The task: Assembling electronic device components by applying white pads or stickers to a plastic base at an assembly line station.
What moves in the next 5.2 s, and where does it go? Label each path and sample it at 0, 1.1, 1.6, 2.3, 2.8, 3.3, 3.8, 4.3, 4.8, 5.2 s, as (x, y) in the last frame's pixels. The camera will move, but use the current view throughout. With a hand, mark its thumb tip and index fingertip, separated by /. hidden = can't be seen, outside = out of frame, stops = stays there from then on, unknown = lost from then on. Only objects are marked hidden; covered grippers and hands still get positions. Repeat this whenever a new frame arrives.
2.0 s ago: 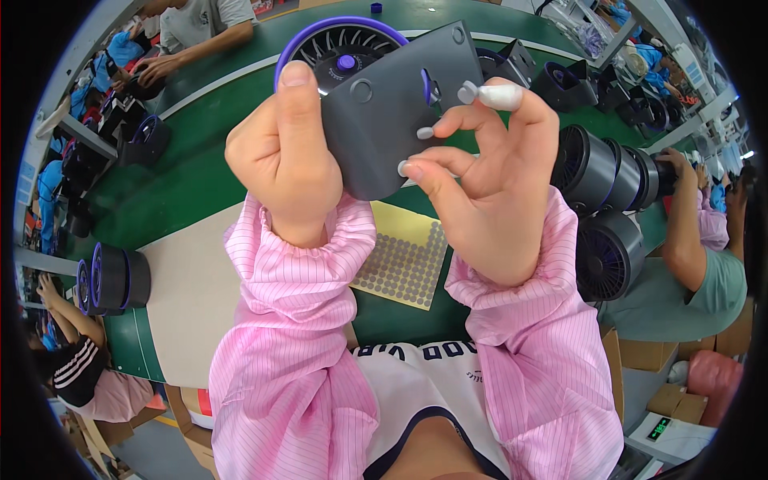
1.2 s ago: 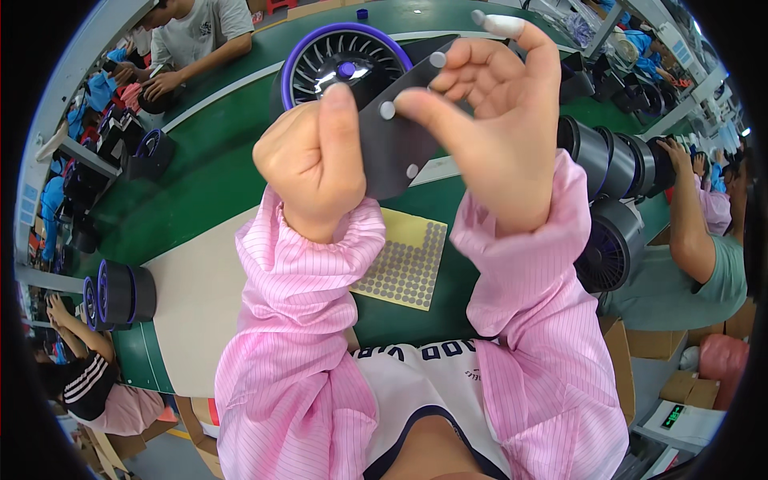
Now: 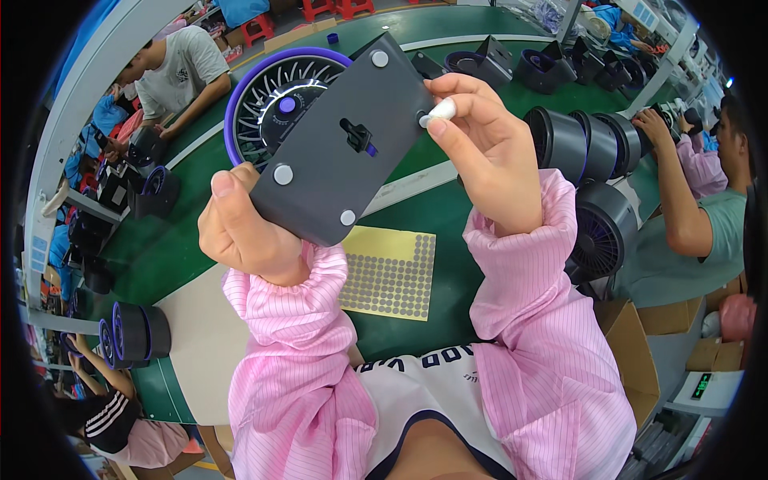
gray and purple desk fan: hidden (152, 192) (174, 163) (272, 131) (271, 161) (280, 157) (282, 149) (323, 135) (352, 133) (341, 132)
yellow sheet of round adhesive pads: (382, 271) (327, 298) (319, 283) (356, 303) (372, 304) stops
left hand: (217, 177)/(262, 210) (231, 133)/(230, 137) (170, 162)/(160, 171) (192, 129)/(228, 144) (241, 132)/(273, 176) (259, 127)/(289, 168) (285, 132)/(301, 175) (269, 147)/(301, 164) (282, 163)/(302, 195) (219, 164)/(260, 193)
right hand: (435, 126)/(433, 122) (403, 322)/(388, 310) (408, 316)/(396, 307) (397, 308)/(384, 305) (368, 197)/(409, 90) (364, 177)/(406, 77) (356, 156)/(415, 50) (429, 83)/(465, 36) (429, 78)/(466, 41) (444, 119)/(445, 110)

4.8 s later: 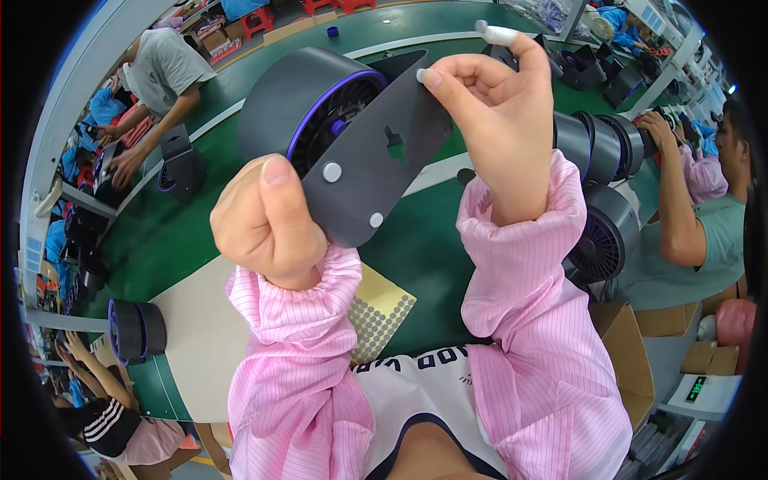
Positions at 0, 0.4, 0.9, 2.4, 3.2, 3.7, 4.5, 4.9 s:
gray and purple desk fan: (346, 138) (333, 135) (334, 136) (310, 131) (305, 125) (303, 122) (311, 97) (311, 97)
gray and purple desk fan: (180, 164) (180, 164) (180, 164) (180, 164) (180, 164) (180, 164) (180, 164) (229, 121)
yellow sheet of round adhesive pads: (374, 305) (374, 305) (374, 305) (374, 305) (374, 305) (374, 305) (353, 298) (345, 289)
left hand: (272, 167)/(295, 198) (207, 167)/(251, 196) (206, 168)/(252, 196) (242, 136)/(275, 181) unknown
right hand: (430, 75)/(470, 37) (445, 120)/(447, 110) (442, 132)/(438, 127) (372, 184)/(390, 129) (370, 183)/(394, 127) (360, 161)/(424, 96) (411, 328)/(398, 318) (402, 327)/(398, 322)

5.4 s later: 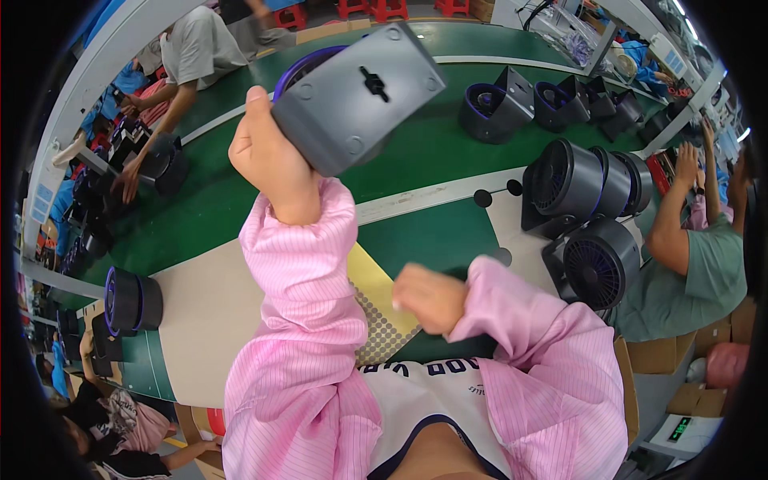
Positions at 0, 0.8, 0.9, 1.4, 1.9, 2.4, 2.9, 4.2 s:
gray and purple desk fan: (354, 98) (353, 126) (358, 125) (375, 118) (418, 120) (418, 115) (401, 111) (362, 122)
gray and purple desk fan: (162, 164) (162, 164) (162, 164) (162, 164) (162, 164) (162, 164) (162, 164) (216, 124)
yellow sheet of round adhesive pads: (373, 302) (390, 309) (390, 309) (390, 309) (390, 309) (390, 309) (390, 309) (344, 279)
left hand: (246, 96)/(281, 121) (270, 104)/(319, 134) (276, 99)/(326, 127) (310, 109)/(339, 158) (286, 131)/(318, 180) (265, 127)/(303, 180) (232, 145)/(287, 170) (212, 121)/(191, 137)
right hand: (414, 309)/(397, 305) (403, 184)/(483, 86) (410, 171)/(495, 80) (407, 128)/(488, 38) (499, 70)/(539, 36) (511, 84)/(545, 60) (492, 126)/(486, 115) (426, 344)/(415, 331)

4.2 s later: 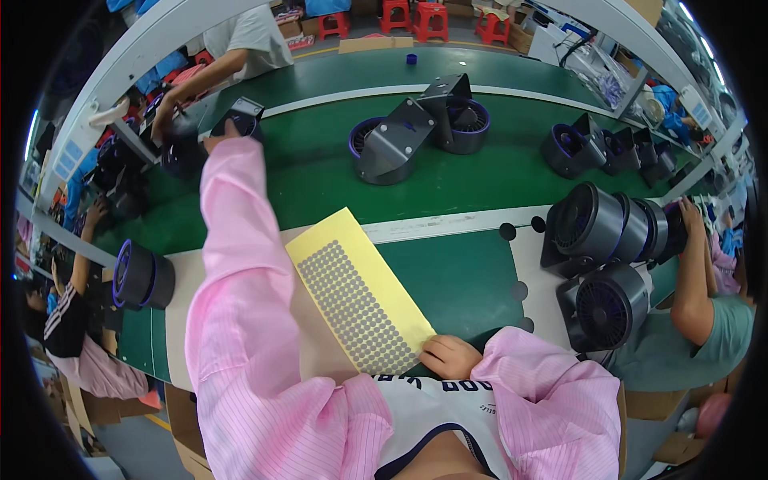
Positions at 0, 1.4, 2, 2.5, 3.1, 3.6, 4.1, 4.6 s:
gray and purple desk fan: (239, 125) (464, 178) (464, 182) (475, 188) (502, 169) (476, 152) (467, 146) (489, 173)
yellow sheet of round adhesive pads: (358, 298) (418, 334) stops
left hand: (236, 121)/(212, 134) (350, 127)/(368, 177) (358, 131)/(379, 176) (395, 149)/(404, 182) (400, 175)/(404, 202) (330, 165)/(375, 197) (337, 168)/(377, 200) (430, 196)/(401, 218)
right hand: (433, 368)/(423, 354) (456, 225)/(516, 144) (473, 199)/(534, 134) (457, 179)/(523, 101) (533, 109)/(567, 83) (546, 146)/(552, 139) (532, 155)/(528, 153) (541, 145)/(579, 87)

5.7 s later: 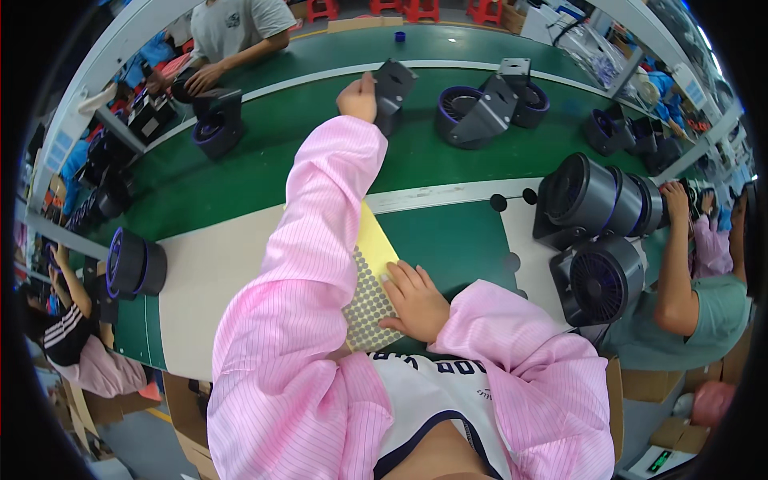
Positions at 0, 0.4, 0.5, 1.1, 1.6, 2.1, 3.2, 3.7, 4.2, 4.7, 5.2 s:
gray and purple desk fan: (390, 94) (466, 95) stops
gray and purple desk fan: (217, 124) (227, 108) (226, 109) (231, 105) (279, 90) (289, 103) (306, 107) (340, 105) (328, 100) (326, 103) (367, 86)
yellow sheet of round adhesive pads: (372, 286) (349, 256) (351, 258) (358, 277) (366, 278) (379, 270) (379, 270) (379, 270) (379, 270) (379, 270) (370, 286)
left hand: (375, 72)/(377, 82) (241, 92)/(206, 98) (239, 97)/(207, 99) (208, 104)/(215, 106) (201, 100)/(230, 100) (225, 105)/(266, 140) (271, 109)/(295, 146) (249, 140)/(284, 175) (217, 142)/(261, 181) (204, 156)/(253, 190) (332, 53)/(334, 81)
right hand: (387, 318)/(390, 277) (401, 288)/(396, 252) (378, 265)/(376, 240) (329, 246)/(323, 240) (333, 242)/(319, 232) (354, 166)/(401, 66) (361, 66)/(431, 7) (432, 66)/(470, 27) (435, 89)/(454, 76) (428, 118)/(432, 108) (332, 233)/(324, 221)

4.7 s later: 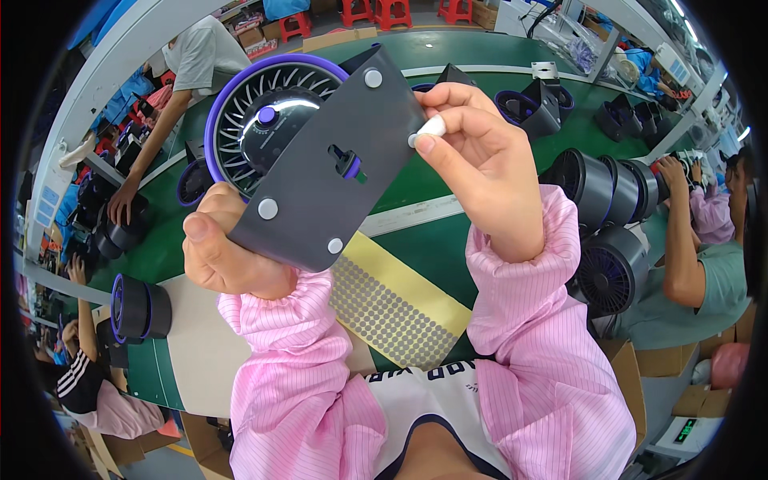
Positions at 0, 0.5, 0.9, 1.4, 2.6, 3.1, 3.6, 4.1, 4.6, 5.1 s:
gray and purple desk fan: (312, 150) (349, 114) (374, 148) stops
gray and purple desk fan: (196, 180) (196, 180) (196, 180) (223, 155) (179, 214) (186, 183) (277, 158) (288, 150) (295, 148) (312, 145)
yellow sheet of round adhesive pads: (389, 300) (379, 314) (374, 300) (364, 301) (366, 295) (385, 303) stops
left hand: (191, 220)/(248, 245) (306, 80)/(312, 108) (268, 128)/(253, 128) (183, 154)/(198, 158) (122, 192)/(138, 184) (169, 153)/(204, 159) (233, 148)/(256, 174) (232, 170)/(272, 184) (255, 177)/(283, 185) (256, 203)/(276, 225)
right hand: (419, 146)/(421, 133) (332, 264)/(322, 253) (328, 280)/(318, 272) (326, 279)/(321, 275) (339, 271)/(329, 266) (342, 235)/(327, 212) (340, 197)/(368, 86) (335, 175)/(362, 66) (357, 107)/(412, 32) (402, 64)/(438, 25)

